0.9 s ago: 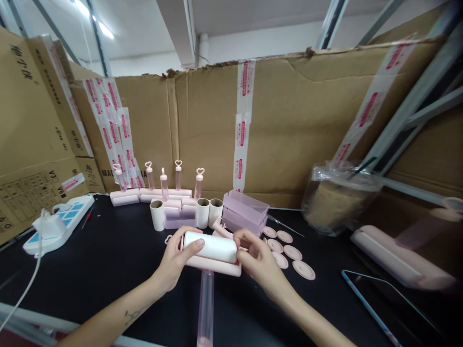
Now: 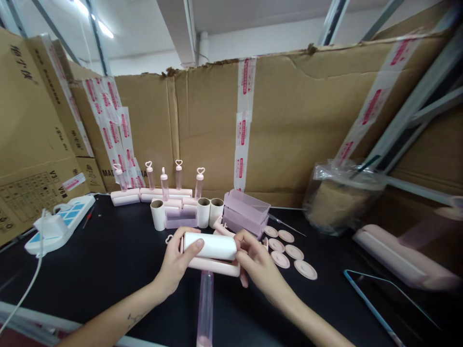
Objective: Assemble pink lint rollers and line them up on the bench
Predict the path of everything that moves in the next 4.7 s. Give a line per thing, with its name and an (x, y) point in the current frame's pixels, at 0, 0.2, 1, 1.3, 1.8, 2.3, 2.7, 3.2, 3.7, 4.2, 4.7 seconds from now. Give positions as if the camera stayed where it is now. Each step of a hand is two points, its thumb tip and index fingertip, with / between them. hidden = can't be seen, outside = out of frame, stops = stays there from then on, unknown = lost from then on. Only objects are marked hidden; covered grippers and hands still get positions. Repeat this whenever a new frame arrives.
white lint paper roll: (210, 246) (208, 243) (215, 242) (221, 237) (233, 230) (264, 214) (260, 218) (256, 220) (265, 217) (309, 210) (291, 212)
pink roller frame with purple heart-tipped handle: (208, 272) (206, 270) (207, 278) (208, 271) (210, 254) (187, 270) (178, 280) (167, 267) (173, 268) stops
left hand: (201, 239)/(199, 234) (198, 236)/(198, 231) (204, 238)/(202, 230) (202, 235)/(200, 227) (200, 234)/(197, 234) (193, 240)/(196, 242) (186, 245)/(182, 252) (170, 237)/(163, 248) (164, 228)/(159, 236) (276, 277)/(286, 279) (315, 291)/(313, 280)
right hand: (235, 255)/(237, 248) (235, 250)/(238, 245) (225, 255)/(225, 226) (226, 241)/(229, 238) (236, 232)/(243, 233) (273, 218)/(269, 215) (270, 221)/(267, 222) (264, 222)/(260, 221) (274, 220)/(270, 218) (320, 216)/(313, 213) (302, 218)/(297, 217)

